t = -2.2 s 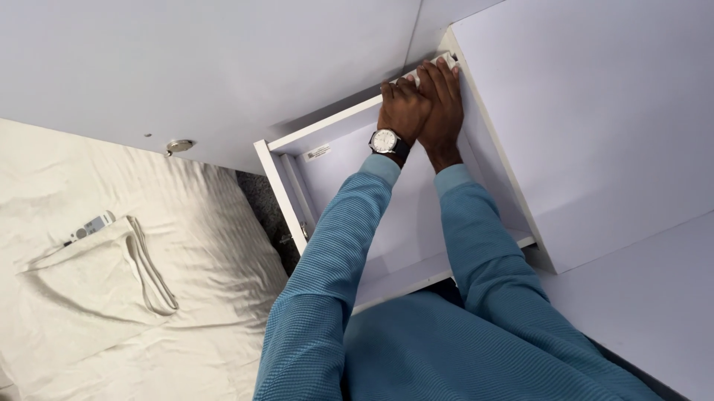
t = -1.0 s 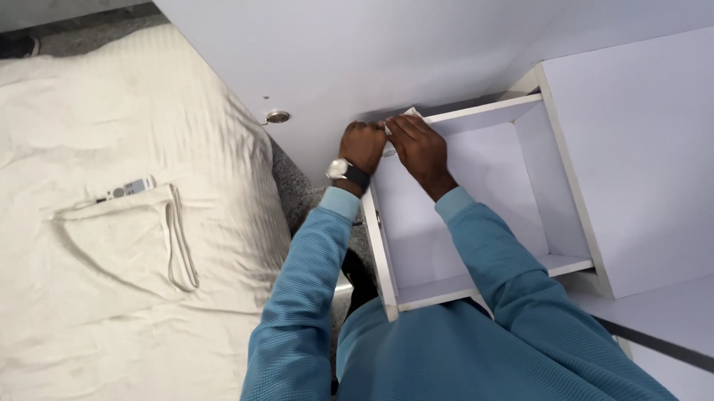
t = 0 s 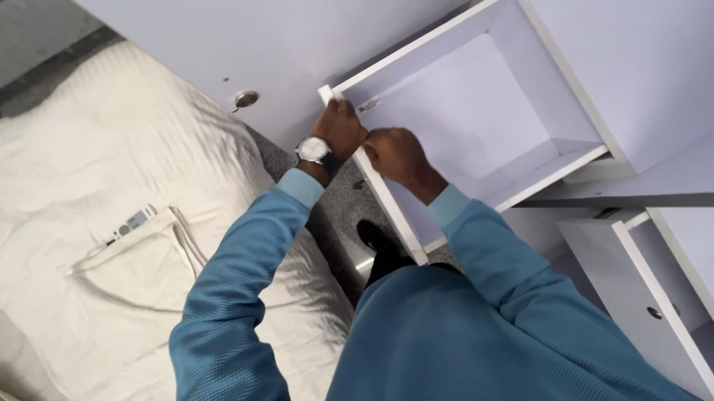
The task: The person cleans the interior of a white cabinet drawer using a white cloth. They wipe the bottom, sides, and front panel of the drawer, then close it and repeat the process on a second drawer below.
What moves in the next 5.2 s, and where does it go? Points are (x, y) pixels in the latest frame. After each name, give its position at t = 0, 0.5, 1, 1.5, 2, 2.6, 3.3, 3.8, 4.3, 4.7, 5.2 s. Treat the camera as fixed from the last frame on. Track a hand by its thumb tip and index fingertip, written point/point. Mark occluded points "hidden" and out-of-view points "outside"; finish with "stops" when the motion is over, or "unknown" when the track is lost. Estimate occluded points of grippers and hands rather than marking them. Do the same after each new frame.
small folded white cloth: (374, 140) (400, 198) (445, 272) (500, 306) (530, 291) (605, 239) (658, 175) (670, 156) (665, 150) (598, 186) (508, 223)
left hand: (347, 131)/(341, 130) (394, 208)/(408, 192) (447, 290)/(458, 279) (477, 316)/(486, 309) (516, 318)/(515, 306) (572, 257)/(566, 252) (622, 188)/(611, 190) (621, 173)/(615, 176) (619, 167)/(624, 160) (585, 199)/(576, 190) (502, 226)/(495, 218)
right hand: (365, 142)/(373, 146) (415, 227)/(414, 226) (455, 306)/(455, 299) (508, 320)/(506, 312) (545, 315)/(544, 304) (587, 261)/(588, 245) (662, 189)/(663, 178) (643, 186)/(656, 171) (630, 167)/(650, 152) (621, 181)/(622, 167) (528, 220)/(517, 215)

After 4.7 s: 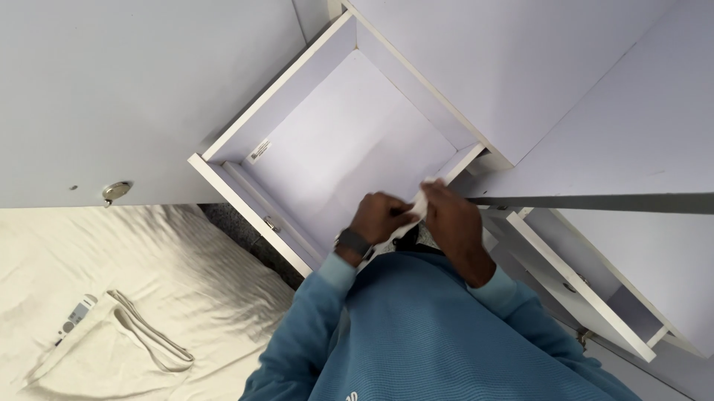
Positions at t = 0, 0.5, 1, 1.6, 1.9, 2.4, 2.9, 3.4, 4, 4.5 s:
small folded white cloth: (421, 204) (356, 262) (336, 146) (322, 60) (306, 74) (250, 150) (246, 165) (246, 159) (280, 95) (322, 93)
left hand: (415, 218)/(411, 210) (357, 265)/(352, 258) (330, 131)/(328, 140) (326, 100)/(320, 81) (312, 113)/(305, 92) (267, 174)/(259, 172) (270, 187)/(262, 180) (272, 171)/(259, 165) (295, 130)/(278, 97) (337, 131)/(324, 100)
right hand: (433, 196)/(429, 184) (365, 257)/(355, 256) (340, 138)/(332, 135) (329, 73)/(321, 60) (320, 84)/(316, 67) (277, 162)/(263, 145) (269, 182)/(256, 171) (263, 172)/(247, 163) (296, 104)/(289, 92) (337, 109)/(333, 85)

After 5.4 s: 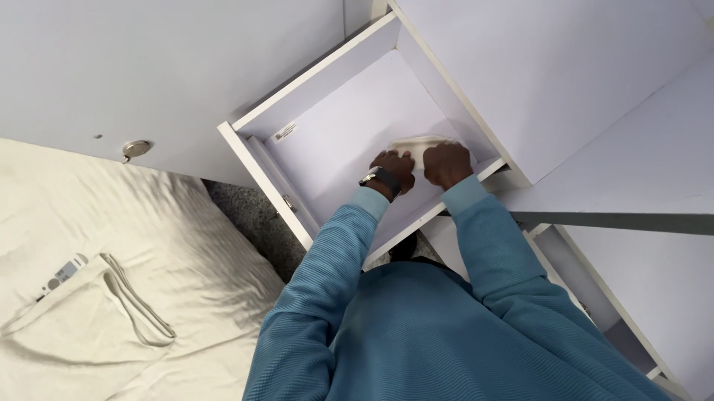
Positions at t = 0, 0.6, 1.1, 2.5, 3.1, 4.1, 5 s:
small folded white cloth: (416, 150) (409, 204) (390, 248) hidden (335, 259) (315, 180) (332, 138)
left hand: (401, 178)/(410, 162) (393, 226)/(392, 226) (375, 266)/(381, 250) (330, 254)/(325, 264) (321, 230)/(314, 238) (307, 164)/(298, 162) (337, 166)/(318, 139)
right hand: (439, 164)/(442, 171) (424, 196)/(435, 201) (384, 241)/(397, 244) (339, 287)/(344, 280) (326, 258)/(330, 254) (310, 173)/(308, 167) (348, 141)/(348, 132)

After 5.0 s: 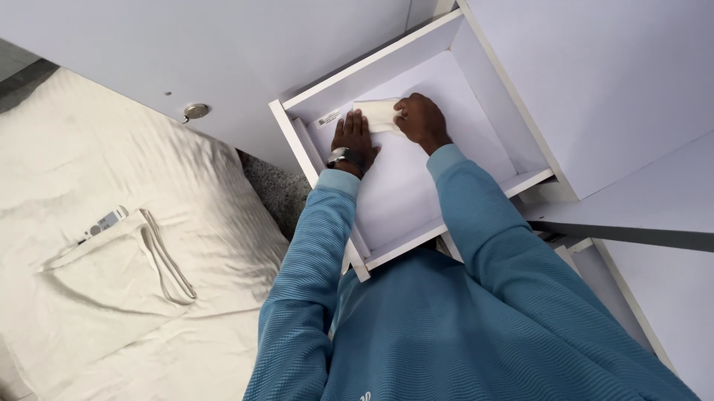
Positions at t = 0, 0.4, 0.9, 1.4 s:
left hand: (378, 145)/(364, 114) (371, 152)/(365, 137) (372, 137)/(365, 114) (359, 138)/(354, 129)

